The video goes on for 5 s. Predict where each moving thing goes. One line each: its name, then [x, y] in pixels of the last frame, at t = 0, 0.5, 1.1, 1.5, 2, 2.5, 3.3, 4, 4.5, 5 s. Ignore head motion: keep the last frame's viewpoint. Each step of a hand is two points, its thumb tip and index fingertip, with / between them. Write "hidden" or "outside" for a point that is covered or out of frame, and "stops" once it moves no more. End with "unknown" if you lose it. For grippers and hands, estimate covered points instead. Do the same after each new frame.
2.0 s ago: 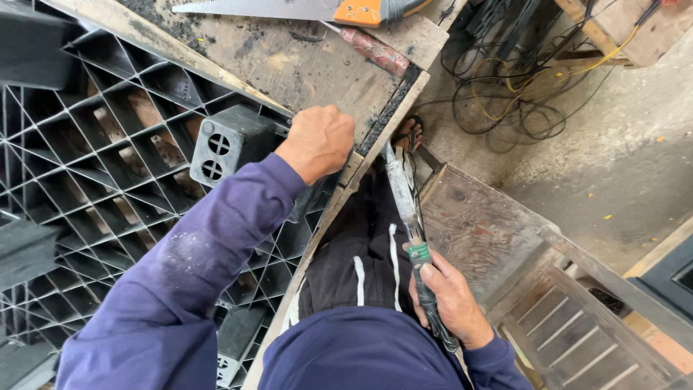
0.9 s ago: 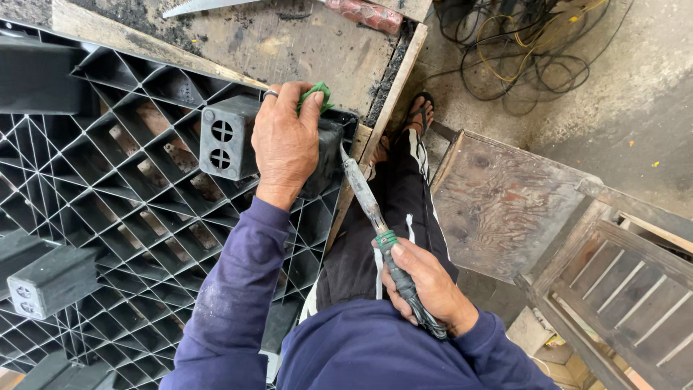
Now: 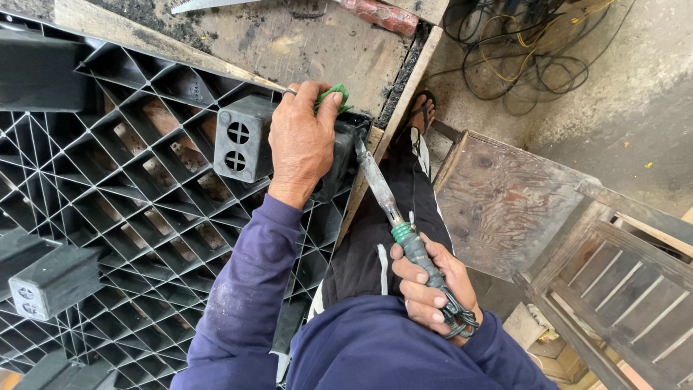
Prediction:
soldering iron with green collar: [401, 227] [402, 237] [394, 216] [398, 212] [418, 231] [406, 220] [383, 240] [381, 254] [379, 243] [384, 230]
small green rag: [336, 97] [333, 96] [331, 92] [329, 94] [328, 94] [325, 90] [322, 91] [319, 94] [320, 91] [317, 89]
left hand: [337, 95]/[329, 94] [336, 93]/[327, 91] [331, 92]/[322, 88] [330, 93]/[322, 90] [328, 92]/[320, 87] [326, 88]/[318, 84] [322, 91]/[315, 89] [320, 89]/[311, 85] stops
right hand: [428, 237]/[400, 254] [429, 245]/[401, 264] [428, 239]/[395, 245] [437, 234]/[409, 240] [433, 255]/[405, 247] [426, 228]/[394, 235] [397, 250]/[371, 259] [394, 264]/[368, 269] [391, 253]/[368, 261] [396, 241]/[370, 246]

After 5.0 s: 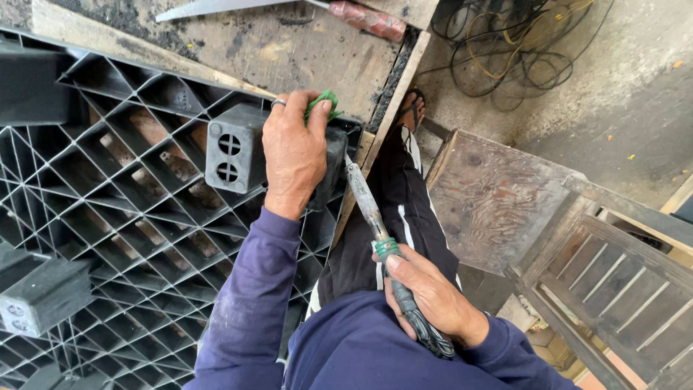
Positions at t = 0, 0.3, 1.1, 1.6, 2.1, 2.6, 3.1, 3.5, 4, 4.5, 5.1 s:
soldering iron with green collar: [384, 243] [393, 231] [424, 211] [452, 169] [446, 152] [450, 127] [477, 103] outside outside outside [318, 13]
small green rag: [324, 103] [324, 102] [321, 94] [316, 92] [318, 86] [316, 84] [284, 65] [384, 105] [355, 115] [329, 123] [352, 126]
left hand: [327, 100]/[318, 98] [326, 100]/[318, 98] [323, 100]/[312, 94] [323, 101]/[309, 93] [325, 96]/[312, 87] [326, 94]/[309, 85] [302, 76]/[277, 72] [403, 123]/[386, 108] [407, 63]/[400, 70] [354, 114]/[336, 116] [341, 122]/[347, 113]
right hand: [397, 254]/[370, 258] [405, 247]/[387, 251] [434, 227]/[429, 235] [465, 190]/[458, 189] [459, 167]/[455, 163] [464, 142]/[464, 142] [496, 100]/[504, 118] outside outside [466, 9]/outside [353, 45]/[325, 24]

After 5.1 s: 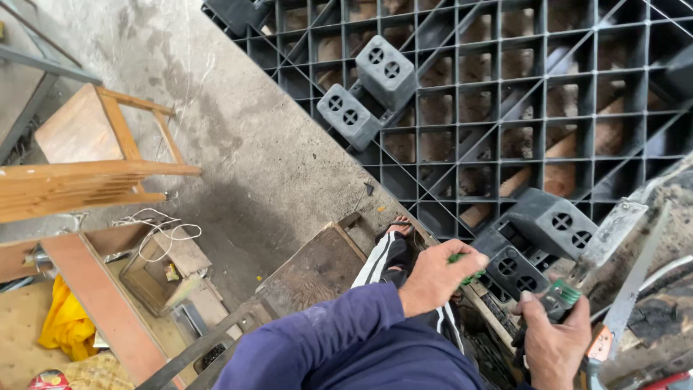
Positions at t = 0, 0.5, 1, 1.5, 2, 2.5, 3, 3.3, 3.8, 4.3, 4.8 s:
soldering iron with green collar: [567, 287] [544, 241] [424, 256] [526, 257] [530, 320] [547, 339] [537, 328] [527, 326] [534, 320] [518, 319] [511, 308]
small green rag: [466, 266] [458, 239] [347, 244] [314, 216] [519, 190] [533, 275] [466, 246] [430, 230] [375, 206] [512, 187] [463, 167]
black plastic lattice pallet: [498, 92] [473, 71] [473, 88] [462, 124] [462, 124] [462, 124] [417, 108] [440, 85] [430, 81] [497, 89] [485, 77]
left hand: [480, 266]/[477, 265] [484, 242]/[463, 221] [363, 242]/[355, 229] [340, 211]/[324, 198] [526, 204]/[525, 183] [524, 285]/[535, 268] [519, 204]/[517, 200] [465, 208]/[462, 208] [382, 208]/[380, 198] [544, 191]/[534, 147] [534, 166]/[506, 127]
right hand: [527, 296]/[551, 279] [506, 258]/[522, 238] [402, 277]/[414, 250] [491, 259]/[510, 247] [494, 324]/[514, 310] [507, 337]/[530, 327] [499, 333]/[521, 320] [494, 327]/[513, 316] [501, 323]/[518, 312] [485, 323]/[506, 309] [483, 310]/[502, 298]

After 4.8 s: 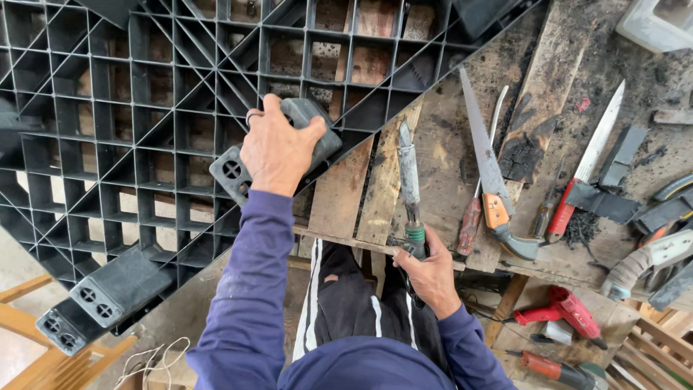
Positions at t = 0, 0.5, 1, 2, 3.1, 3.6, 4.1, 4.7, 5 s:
soldering iron with green collar: [415, 227] [393, 228] [348, 219] [326, 183] [331, 176] [333, 178] [330, 180] stops
small green rag: [264, 167] [236, 174] [228, 143] [241, 142] [243, 145] stops
left hand: [321, 118]/[278, 104] [270, 165]/[232, 140] [238, 131]/[222, 130] [246, 134]/[235, 134] [248, 135]/[235, 137] stops
right hand: [397, 248]/[405, 225] [381, 252]/[388, 228] [353, 239]/[347, 229] [340, 186]/[346, 206] [346, 168]/[352, 194] [349, 172]/[358, 196] [344, 176]/[350, 194] stops

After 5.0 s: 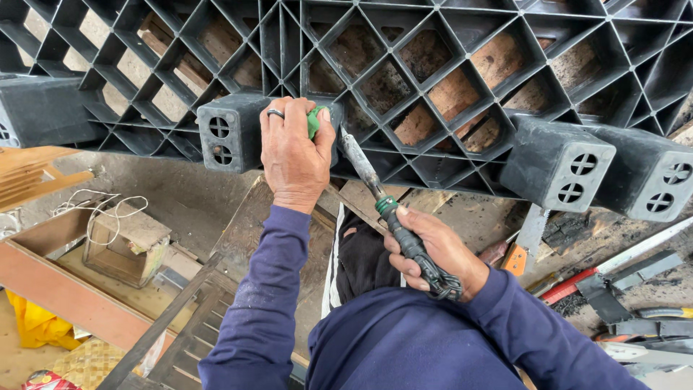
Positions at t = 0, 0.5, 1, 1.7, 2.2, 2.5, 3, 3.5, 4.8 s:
soldering iron with green collar: [384, 203] [384, 213] [383, 203] [377, 199] [377, 199] [377, 203] [376, 216] [374, 207] [379, 206]
right hand: [405, 208]/[397, 230] [409, 216]/[399, 243] [405, 204]/[401, 237] [397, 204]/[390, 226] [395, 206]/[389, 222] [397, 207]/[389, 226] [400, 221]/[382, 233] [397, 213]/[386, 238] [401, 208]/[382, 222]

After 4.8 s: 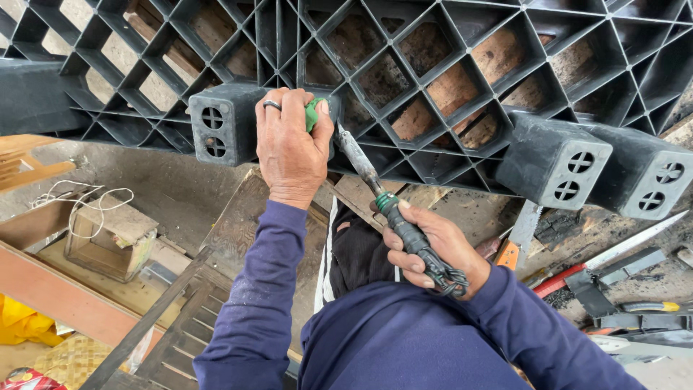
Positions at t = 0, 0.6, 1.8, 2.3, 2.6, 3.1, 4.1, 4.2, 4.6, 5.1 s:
soldering iron with green collar: [384, 199] [378, 194] [384, 201] [380, 208] [375, 207] [373, 203] [399, 251] [397, 246] [375, 237] [373, 220]
small green rag: [313, 113] [314, 110] [331, 122] [330, 117] [327, 121] [346, 79] [350, 84] stops
left hand: [323, 105]/[307, 97] [325, 104]/[310, 96] [335, 124]/[327, 109] [333, 118]/[325, 108] [332, 122]/[324, 109] [351, 91]/[353, 78] [343, 125]/[337, 125] [349, 125]/[343, 123] [355, 91]/[357, 77] [353, 94]/[355, 66]
right hand: [407, 202]/[387, 216] [396, 200]/[390, 225] [406, 205]/[394, 231] [403, 216]/[387, 231] [397, 213]/[383, 229] [389, 212]/[380, 244] [411, 270]/[388, 254] [407, 266]/[387, 245] [390, 250]/[370, 250] [391, 228]/[386, 263]

